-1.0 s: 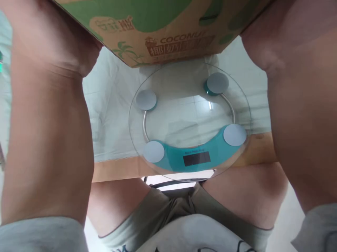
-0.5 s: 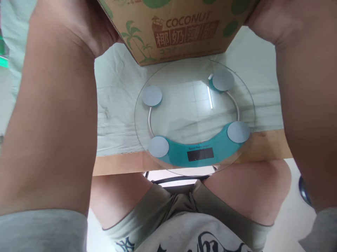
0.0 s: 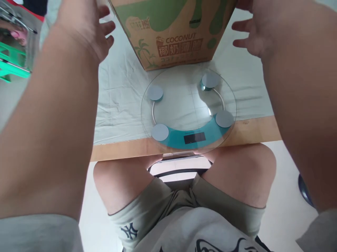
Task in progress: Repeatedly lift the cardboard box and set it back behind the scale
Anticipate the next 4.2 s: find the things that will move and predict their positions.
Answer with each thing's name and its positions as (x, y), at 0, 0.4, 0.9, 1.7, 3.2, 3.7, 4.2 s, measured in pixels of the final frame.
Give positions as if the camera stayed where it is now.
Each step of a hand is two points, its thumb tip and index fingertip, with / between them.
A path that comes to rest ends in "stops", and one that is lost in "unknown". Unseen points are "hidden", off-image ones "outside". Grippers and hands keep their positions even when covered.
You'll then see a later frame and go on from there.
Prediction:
brown and green cardboard box: (174, 28) (174, 28) (174, 28) (174, 28) (176, 44) (173, 43) (156, 67)
left hand: outside (111, 92)/(98, 109) (137, 106)/(106, 117) (137, 106)/(110, 114) (122, 35)/(115, 22) unknown

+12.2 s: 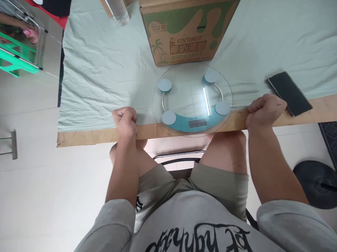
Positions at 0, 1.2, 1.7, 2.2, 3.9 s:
brown and green cardboard box: (187, 28) (184, 46) (193, 49) (215, 55) (207, 66)
left hand: (133, 115)/(122, 122) (112, 18)/(121, 14) unknown

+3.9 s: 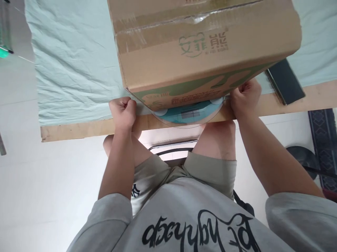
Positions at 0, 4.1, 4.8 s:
brown and green cardboard box: (200, 49) outside (170, 8)
left hand: (131, 104)/(124, 111) (119, 37)/(128, 34) unknown

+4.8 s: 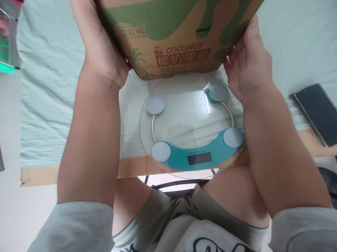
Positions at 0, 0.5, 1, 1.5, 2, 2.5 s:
brown and green cardboard box: (178, 34) (183, 21) stops
right hand: (250, 12)/(225, 15) (264, 60)/(251, 65) (266, 104)/(276, 117) (262, 100)/(276, 113) (265, 96)/(279, 109) (268, 76)/(284, 85)

